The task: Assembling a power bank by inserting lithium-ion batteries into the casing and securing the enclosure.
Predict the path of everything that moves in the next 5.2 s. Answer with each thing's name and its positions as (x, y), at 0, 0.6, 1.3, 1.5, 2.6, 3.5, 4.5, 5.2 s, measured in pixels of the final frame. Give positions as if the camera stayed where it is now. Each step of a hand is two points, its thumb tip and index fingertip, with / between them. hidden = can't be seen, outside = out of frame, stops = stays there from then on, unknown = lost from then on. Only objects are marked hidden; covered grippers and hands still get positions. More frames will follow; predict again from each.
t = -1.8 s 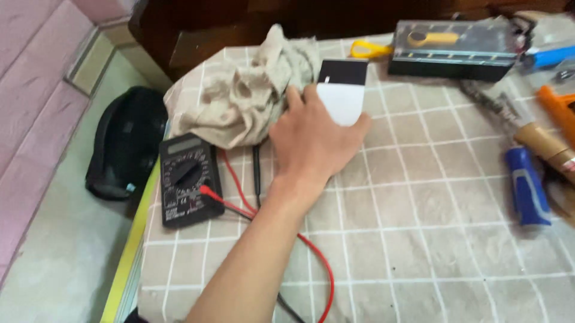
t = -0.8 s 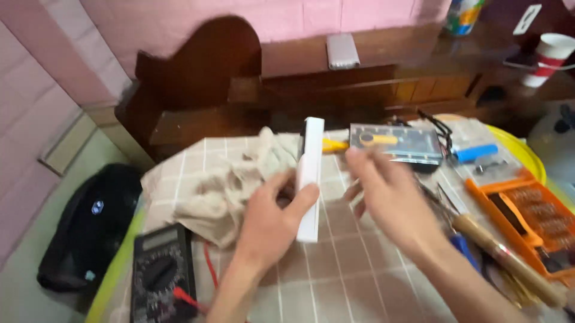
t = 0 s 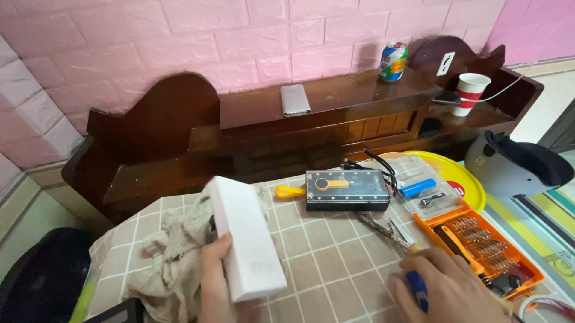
white power bank casing with black display: (244, 237) (236, 245) (240, 239) (246, 241) (255, 242) (262, 249) (267, 252) (274, 256)
blue-handled screwdriver: (415, 280) (349, 263) (336, 304) (338, 299) (354, 318) outside outside (360, 312)
left hand: (228, 238)/(253, 224) (224, 229)/(263, 243) (241, 224)/(237, 237) (247, 225)/(236, 241) (273, 235)/(243, 239) (281, 242)/(251, 245) (289, 248)/(252, 242) (296, 252)/(262, 248)
right hand: (385, 280)/(393, 270) (334, 270)/(315, 264) (300, 292)/(318, 318) (303, 286)/(315, 315) (314, 295)/outside (315, 316)/outside (314, 319)/outside (318, 280)/(326, 307)

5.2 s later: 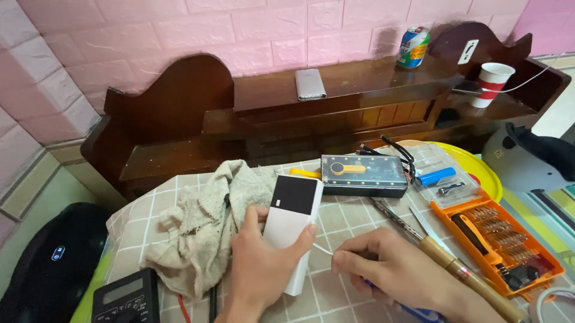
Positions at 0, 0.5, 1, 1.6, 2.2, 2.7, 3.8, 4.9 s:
white power bank casing with black display: (291, 231) (300, 243) (282, 226) (286, 241) (286, 237) (283, 233) (274, 232) (289, 248)
white power bank back cover: hidden hidden (281, 226) (283, 241) (284, 237) (282, 234) (284, 226) (358, 250)
blue-handled screwdriver: (377, 287) (403, 254) (374, 280) (374, 289) (374, 294) (374, 306) (402, 239) (402, 239)
left hand: (313, 229)/(279, 224) (316, 245)/(291, 233) (257, 203)/(302, 207) (274, 215)/(309, 218) (279, 214)/(297, 218) (267, 207)/(303, 219) (269, 218)/(265, 192) (284, 223)/(275, 204)
right hand: (334, 256)/(341, 283) (362, 219)/(355, 240) (336, 256)/(330, 281) (332, 265)/(334, 293) (330, 276)/(340, 302) (335, 292)/(336, 307) (281, 258)/(300, 209) (340, 218)/(332, 215)

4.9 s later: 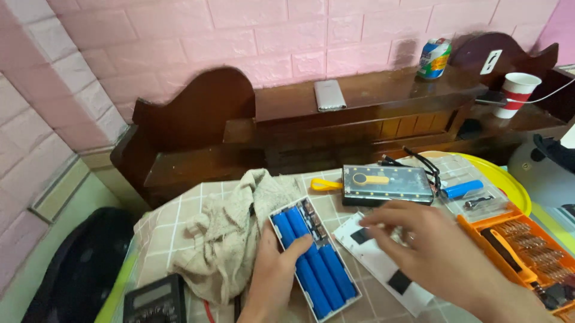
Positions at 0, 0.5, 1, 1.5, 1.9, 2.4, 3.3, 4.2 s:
white power bank casing with black display: (314, 258) (318, 273) (323, 279) (328, 285) stops
beige cloth rag: (229, 233) (229, 233) (229, 233) (229, 233) (229, 233) (229, 233) (207, 234) (203, 233)
blue lithium-ion battery: (338, 272) (339, 279) (348, 295) (348, 295) (352, 306) (351, 304) (328, 233) (270, 210)
blue lithium-ion battery: (326, 283) (331, 300) (336, 307) stops
blue lithium-ion battery: (313, 289) (321, 308) stops
blue lithium-ion battery: (298, 225) (307, 244) (314, 265) stops
blue lithium-ion battery: (285, 231) (291, 240) (308, 271) stops
left hand: (308, 233)/(298, 214) (299, 224)/(285, 218) (297, 230)/(302, 224) (296, 239)/(313, 228) (298, 240)/(313, 229) (301, 234)/(312, 235) (254, 233)/(248, 204) (269, 235)/(278, 209)
right hand: (365, 230)/(356, 227) (307, 287)/(322, 208) (332, 274)/(323, 262) (346, 269)/(326, 272) (349, 265)/(333, 280) (342, 288)/(331, 285) (334, 207)/(332, 217) (325, 288)/(332, 284)

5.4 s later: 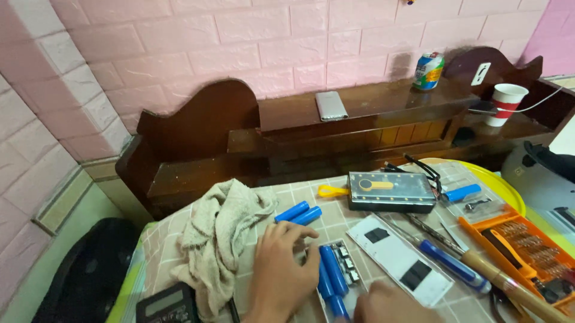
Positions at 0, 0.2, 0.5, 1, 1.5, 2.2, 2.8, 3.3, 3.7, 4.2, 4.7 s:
blue lithium-ion battery: (292, 212) (292, 212) (292, 212) (292, 212) (289, 202) (298, 198) (303, 198) stops
blue lithium-ion battery: (338, 307) (341, 315) (326, 191) (295, 216) (291, 212) (297, 208) (307, 207) stops
blue lithium-ion battery: (333, 270) (333, 270) (333, 270) (333, 270) (333, 270) (333, 270) (333, 270) (334, 284) (333, 282) (326, 275) (329, 226)
blue lithium-ion battery: (322, 276) (322, 276) (322, 276) (322, 276) (322, 276) (322, 276) (322, 276) (326, 297) (325, 296) (327, 290) (321, 234)
left hand: (314, 243)/(318, 239) (315, 240)/(318, 240) (303, 233)/(311, 234) (299, 232)/(310, 232) (291, 231)/(302, 233) (291, 233)/(305, 234) (311, 242)/(317, 239) (306, 239)/(312, 241) (303, 239)/(314, 237) (292, 233)/(307, 233) (283, 228)/(296, 223)
right hand: (335, 312)/(349, 303) outside (327, 203)/(340, 206) (301, 225)/(292, 214) (293, 225)/(285, 210) (300, 224)/(282, 205) (327, 249)/(328, 248) outside/(329, 291) (328, 313)/(331, 293) (351, 293)/(341, 287) (329, 238)/(321, 231)

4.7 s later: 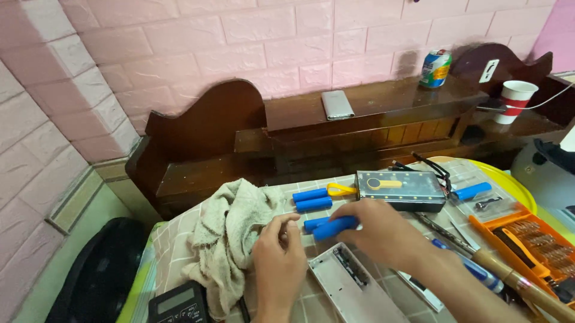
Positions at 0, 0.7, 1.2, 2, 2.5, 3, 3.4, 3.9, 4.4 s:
white power bank casing with black display: (355, 291) (355, 291) (355, 291) (355, 291) (355, 291) (355, 291) (355, 291) (378, 304) (377, 308)
beige cloth rag: (229, 239) (229, 239) (229, 239) (229, 239) (229, 239) (229, 239) (229, 239) (238, 238) (234, 216)
blue lithium-ion battery: (338, 223) (319, 221) stops
blue lithium-ion battery: (331, 231) (322, 233) (318, 230) (322, 234) stops
left hand: (292, 225)/(304, 221) (312, 235)/(310, 227) (298, 231)/(306, 227) (282, 248)/(303, 243) (284, 245)/(304, 240) (279, 248)/(302, 242) (279, 231)/(271, 206) (267, 252)/(247, 224) (260, 219)/(229, 203)
right hand: (338, 236)/(330, 229) (333, 231)/(331, 228) (334, 241)/(332, 238) (460, 252)/(437, 250) unknown

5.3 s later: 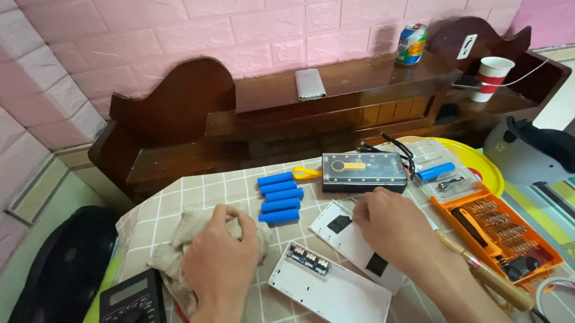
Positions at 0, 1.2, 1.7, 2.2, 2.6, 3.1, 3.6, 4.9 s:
white power bank casing with black display: (329, 287) (370, 263) (357, 229) (310, 251) (289, 266) (281, 259) (269, 264) (277, 266)
white power bank back cover: (359, 247) (269, 229) (296, 290) (317, 309) stops
blue-handled screwdriver: (405, 238) (405, 238) (405, 238) (405, 238) (394, 241) (382, 244) (359, 236) (369, 244)
beige cloth rag: (202, 249) (191, 261) stops
left hand: (241, 216)/(239, 220) (235, 201)/(243, 192) (291, 243)/(286, 237) (262, 211)/(282, 186) (258, 205)/(286, 193) (255, 203)/(286, 188) (265, 202)/(296, 210) (290, 222)/(284, 207)
right hand: (363, 210)/(357, 219) (361, 266)/(344, 220) (350, 217)/(332, 199) (307, 243)/(295, 238) (352, 209)/(354, 234) (372, 250)/(370, 242) (325, 234)/(339, 261) (333, 240)/(352, 267)

